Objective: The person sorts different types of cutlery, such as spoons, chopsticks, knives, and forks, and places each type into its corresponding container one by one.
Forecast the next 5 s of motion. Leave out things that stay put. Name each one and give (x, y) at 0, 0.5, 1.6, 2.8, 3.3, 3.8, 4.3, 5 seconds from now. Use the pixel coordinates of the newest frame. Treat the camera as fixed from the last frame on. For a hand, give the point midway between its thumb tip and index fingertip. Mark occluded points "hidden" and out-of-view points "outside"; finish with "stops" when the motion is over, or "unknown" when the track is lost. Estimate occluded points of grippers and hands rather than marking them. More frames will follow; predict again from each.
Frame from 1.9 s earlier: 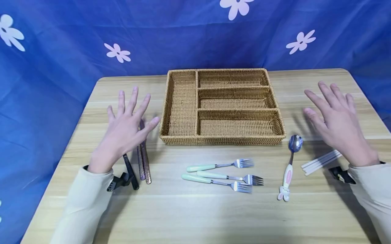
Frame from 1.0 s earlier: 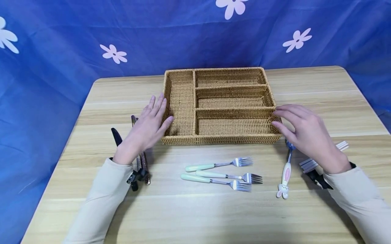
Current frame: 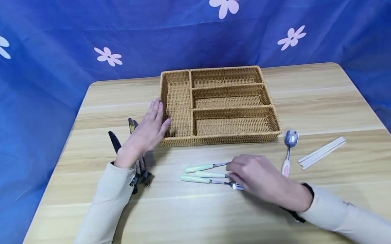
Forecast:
fork with pale white handle: (225, 176) (216, 175) (219, 174) (235, 134) (234, 123) (233, 123) (232, 127) (233, 129)
right hand: (218, 174) (209, 178) (214, 175) (223, 136) (217, 124) (217, 127) (218, 128) (219, 131)

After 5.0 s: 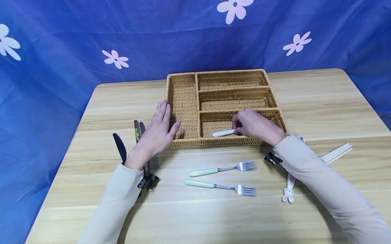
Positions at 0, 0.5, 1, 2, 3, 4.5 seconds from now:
fork with mint green handle: (222, 169) (222, 169) (222, 169) (217, 172) (221, 171) (230, 152)
right hand: (225, 133) (224, 132) (215, 126) (205, 172) (212, 173) (218, 155)

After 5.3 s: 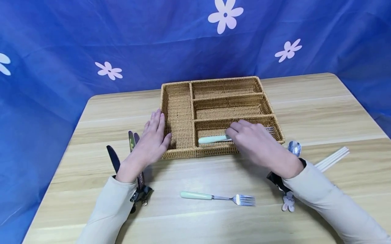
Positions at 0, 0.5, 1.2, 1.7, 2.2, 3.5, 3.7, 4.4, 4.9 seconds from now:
fork with mint green handle: (234, 136) (238, 125) (237, 132) (236, 135) stops
right hand: (222, 138) (226, 127) (227, 133) (225, 139) (225, 135) (223, 152) (219, 160) (208, 187) (205, 198)

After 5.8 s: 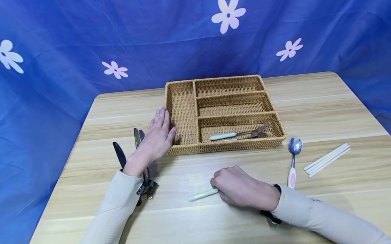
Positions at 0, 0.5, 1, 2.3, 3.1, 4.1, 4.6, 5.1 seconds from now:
fork with mint green handle: (221, 189) (223, 184) (232, 151) (238, 125) stops
spoon with bunny handle: (293, 169) (293, 169) (293, 169) (293, 169) (293, 169) (293, 169) (298, 170) (295, 155)
right hand: (212, 190) (210, 184) (218, 152) (225, 123) (227, 125) (277, 174) (276, 173) (273, 159)

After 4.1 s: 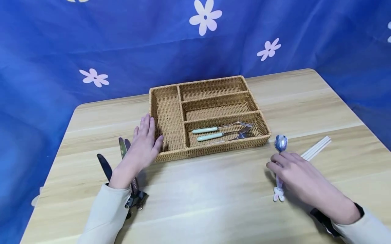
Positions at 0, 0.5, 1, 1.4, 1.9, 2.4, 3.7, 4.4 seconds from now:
spoon with bunny handle: (280, 168) (284, 168) (279, 156) (250, 126) (225, 110) (215, 109) hidden hidden
right hand: (266, 172) (265, 171) (261, 157) (235, 125) (208, 110) (202, 110) (228, 126) (305, 165)

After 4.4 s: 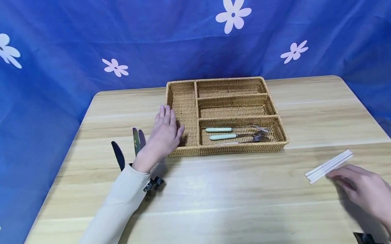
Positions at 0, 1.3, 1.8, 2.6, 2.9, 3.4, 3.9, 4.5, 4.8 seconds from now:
white chopstick: (332, 169) (328, 158) (331, 158) (328, 157) (327, 156) (326, 159) (317, 142) (268, 111) (257, 107)
right hand: (322, 177) (315, 165) (314, 163) (311, 163) (316, 164) (316, 165) (309, 146) (264, 115) (253, 110)

